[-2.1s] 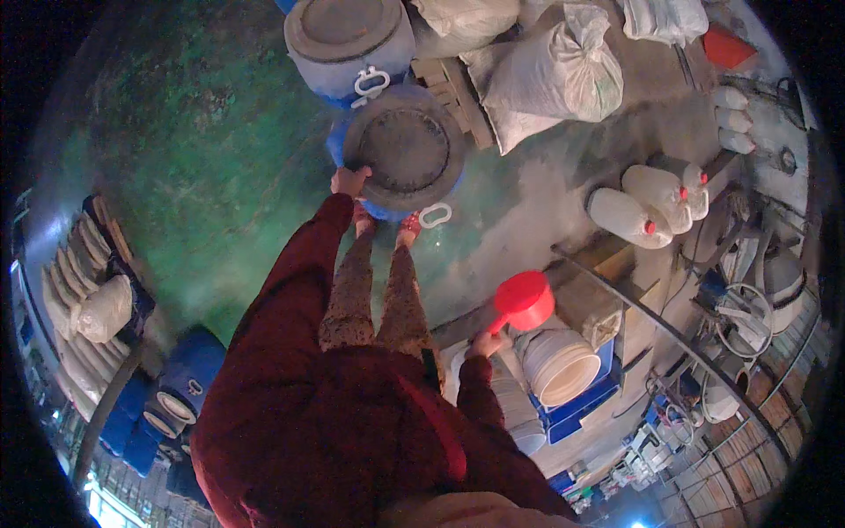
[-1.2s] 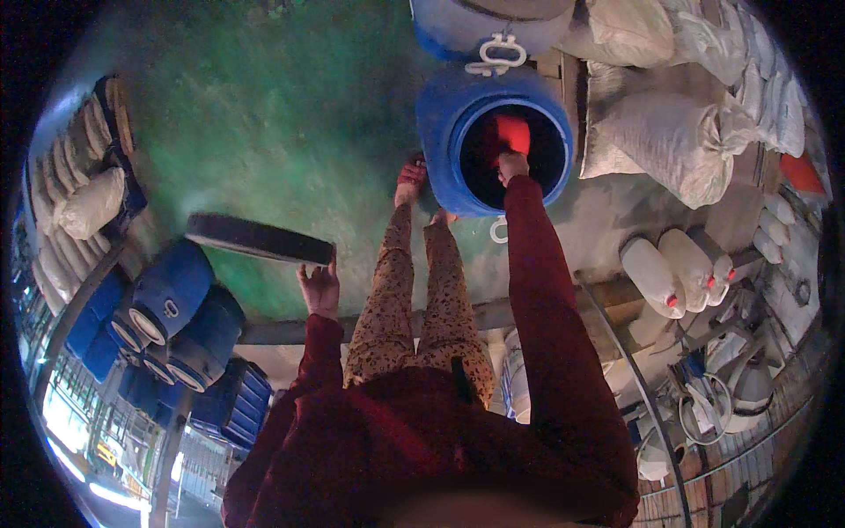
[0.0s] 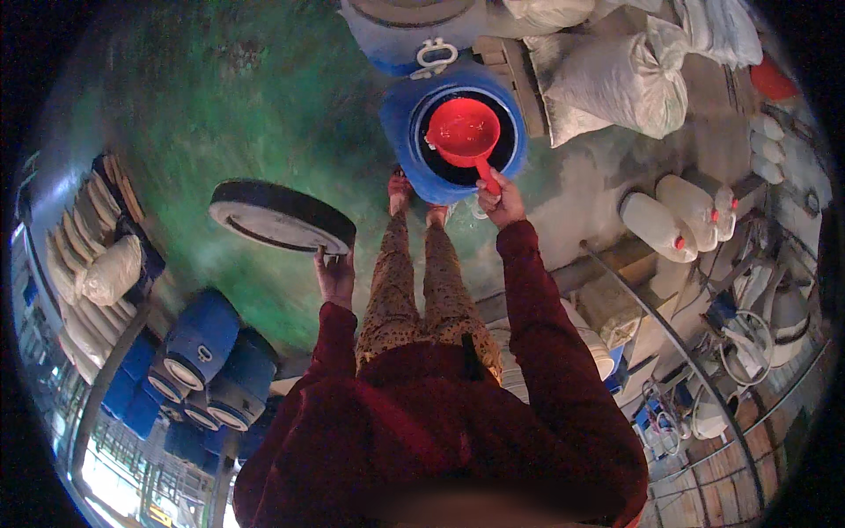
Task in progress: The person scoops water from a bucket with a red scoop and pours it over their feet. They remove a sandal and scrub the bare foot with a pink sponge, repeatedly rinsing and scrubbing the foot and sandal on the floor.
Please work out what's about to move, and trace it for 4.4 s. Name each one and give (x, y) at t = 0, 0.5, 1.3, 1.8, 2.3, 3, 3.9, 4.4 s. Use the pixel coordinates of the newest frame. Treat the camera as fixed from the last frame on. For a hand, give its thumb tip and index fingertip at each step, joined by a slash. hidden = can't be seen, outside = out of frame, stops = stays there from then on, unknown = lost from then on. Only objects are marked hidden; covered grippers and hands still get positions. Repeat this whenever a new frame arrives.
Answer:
round dark gray barrel lid: (283, 218) (351, 237) (268, 286) (424, 194) (445, 141) (308, 116) hidden hidden
small red plastic scoop: (463, 132) (494, 141) (496, 125) (541, 117) (599, 141) hidden hidden hidden
left hand: (318, 252)/(330, 239) (340, 223)/(353, 213) (321, 245)/(333, 233) (378, 191)/(369, 188) (425, 157)/(388, 151) (141, 123)/(143, 141) (129, 68)/(131, 71) unknown
right hand: (496, 169)/(486, 169) (505, 192)/(507, 173) (520, 175)/(521, 158) (578, 194)/(561, 176) (619, 224)/(604, 217) outside unknown

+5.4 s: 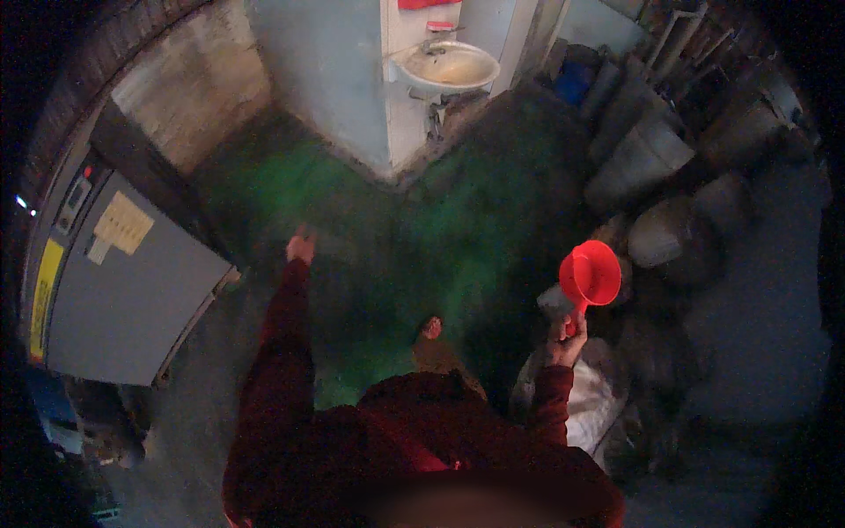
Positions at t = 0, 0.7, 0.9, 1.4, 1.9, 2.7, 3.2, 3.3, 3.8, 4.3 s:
small red plastic scoop: (590, 275) (578, 158) (574, 149) (571, 114) (556, 64) (422, 79) (249, 149) (208, 218) outside hidden
pink and white scrub brush: (442, 25) (442, 25) (442, 25) (427, 25) (418, 25) (473, 356) (410, 458) (439, 490) (567, 505) outside
left hand: (295, 234)/(286, 226) (425, 27)/(421, 23) (433, 26)/(432, 23) (425, 30)/(422, 25) (416, 38)/(408, 25) (454, 352)/(453, 353) (416, 465)/(408, 462) (437, 491)/(430, 489) (570, 511)/(568, 506) outside
right hand: (572, 305)/(567, 306) (565, 180)/(561, 179) (563, 165)/(554, 163) (559, 129)/(553, 130) (556, 78)/(555, 82) (447, 32)/(439, 33) (276, 154)/(268, 162) (236, 210)/(230, 217) outside outside

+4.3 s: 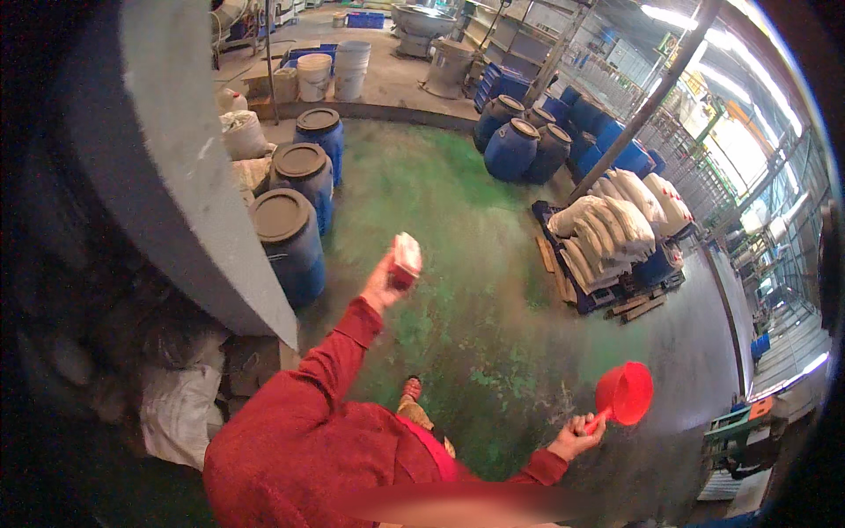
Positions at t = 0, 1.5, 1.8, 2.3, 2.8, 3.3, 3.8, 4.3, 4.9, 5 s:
small red plastic scoop: (623, 393) (488, 77) (469, 63) (442, 40) (421, 21) (416, 17) (403, 11) (391, 4) (378, 5) (377, 5)
pink and white scrub brush: (405, 260) (344, 86) (368, 48) (373, 34) (368, 17) (373, 12) (351, 13) (359, 1) (335, 4) (333, 1)
left hand: (387, 246)/(399, 247) (328, 107)/(323, 101) (352, 58)/(352, 59) (363, 44)/(364, 43) (358, 26)/(362, 26) (365, 18)/(368, 20) (339, 22)/(338, 23) (351, 5)/(353, 5) (325, 10)/(324, 10) (323, 7)/(322, 8)
right hand: (607, 415)/(595, 418) (489, 86)/(488, 87) (471, 70)/(470, 72) (445, 45)/(445, 47) (425, 25)/(424, 26) (419, 20)/(419, 21) (407, 14)/(406, 15) (393, 6)/(393, 7) (381, 6)/(380, 7) (379, 6)/(379, 7)

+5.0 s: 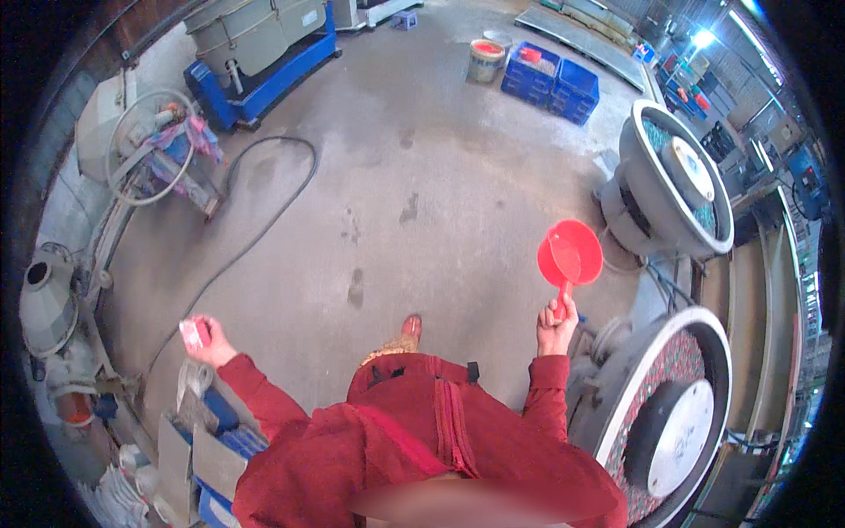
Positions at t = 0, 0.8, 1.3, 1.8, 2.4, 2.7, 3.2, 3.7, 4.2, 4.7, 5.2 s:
small red plastic scoop: (569, 255) (550, 83) (499, 37) (480, 27) (461, 30) (451, 38) (449, 56) (459, 65) (455, 56) (457, 50) (460, 45)
pink and white scrub brush: (194, 333) (325, 68) (397, 26) (425, 46) (419, 38) (417, 33) (420, 41) (435, 51) (436, 56) (444, 57) (451, 54)
left hand: (188, 331)/(189, 319) (320, 65)/(324, 64) (394, 24)/(403, 28) (431, 46)/(422, 49) (422, 37)/(422, 42) (418, 30)/(419, 36) (424, 41)/(423, 44) (433, 48)/(436, 53) (435, 53)/(436, 57) (442, 55)/(444, 58) (450, 51)/(452, 55)
right hand: (570, 294)/(566, 294) (549, 93)/(547, 96) (494, 42)/(496, 44) (474, 31)/(477, 34) (457, 31)/(460, 35) (448, 40)/(450, 44) (451, 57)/(452, 63) (457, 67)/(461, 70) (457, 58)/(458, 61) (462, 49)/(461, 52) (462, 44)/(465, 46)

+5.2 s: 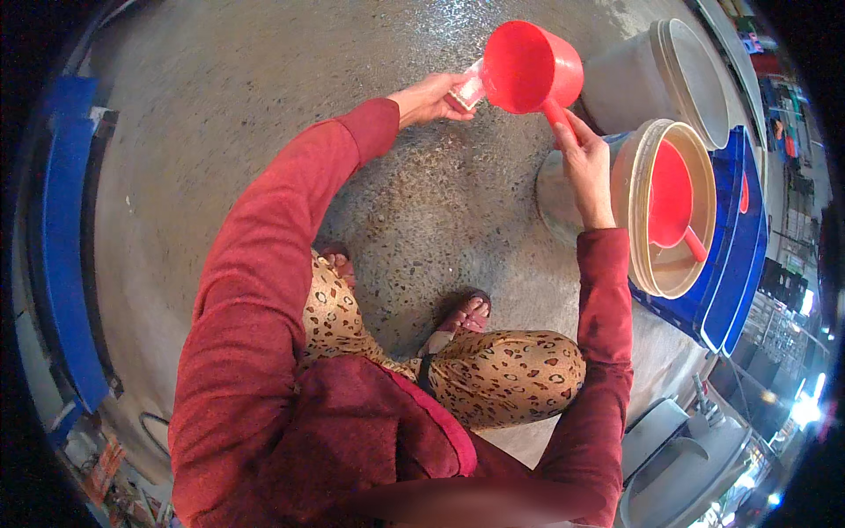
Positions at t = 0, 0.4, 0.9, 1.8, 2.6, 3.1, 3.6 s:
small red plastic scoop: (531, 69) (548, 65) (519, 128) (543, 175) stops
pink and white scrub brush: (470, 86) (479, 88) (441, 50) (460, 56) hidden hidden (335, 241)
large red plastic scoop: (668, 194) (668, 194) (668, 194) (697, 221) hidden hidden (465, 97)
left hand: (468, 75)/(473, 88) (476, 78)/(484, 91) (433, 52)/(445, 55) (465, 52)/(464, 55) (516, 15)/(486, 17) outside (349, 242)/(358, 214)
right hand: (557, 122)/(560, 111) (570, 123)/(574, 110) (514, 163)/(498, 163) (710, 246)/(718, 251) unknown

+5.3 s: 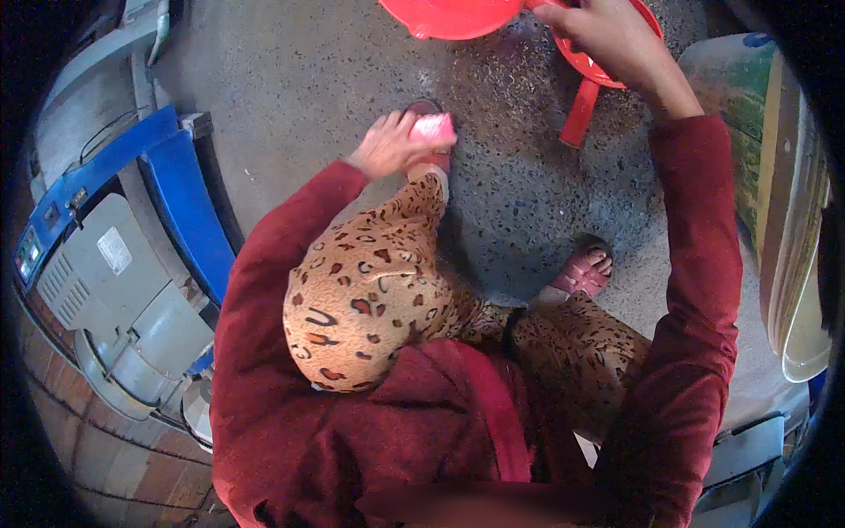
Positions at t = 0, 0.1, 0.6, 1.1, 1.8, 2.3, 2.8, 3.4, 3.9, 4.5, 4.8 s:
pink and white scrub brush: (430, 129) (441, 104) (423, 115) (415, 78) (423, 160) (353, 107) (348, 113) (472, 94) (437, 95) stops
large red plastic scoop: (452, 13) (443, 10) (428, 2) (440, 21) outside outside outside outside outside outside outside
left hand: (420, 155)/(446, 141) (436, 135)/(459, 115) (412, 128)/(440, 114) (396, 111)/(431, 96) (409, 177)/(430, 160) (350, 126)/(356, 101) (363, 127)/(369, 104) (463, 119)/(485, 106) (415, 114)/(440, 105) (429, 126)/(452, 114) (430, 117)/(453, 105)
right hand: (545, 6)/outside (539, 1)/outside outside outside outside outside outside outside outside outside outside

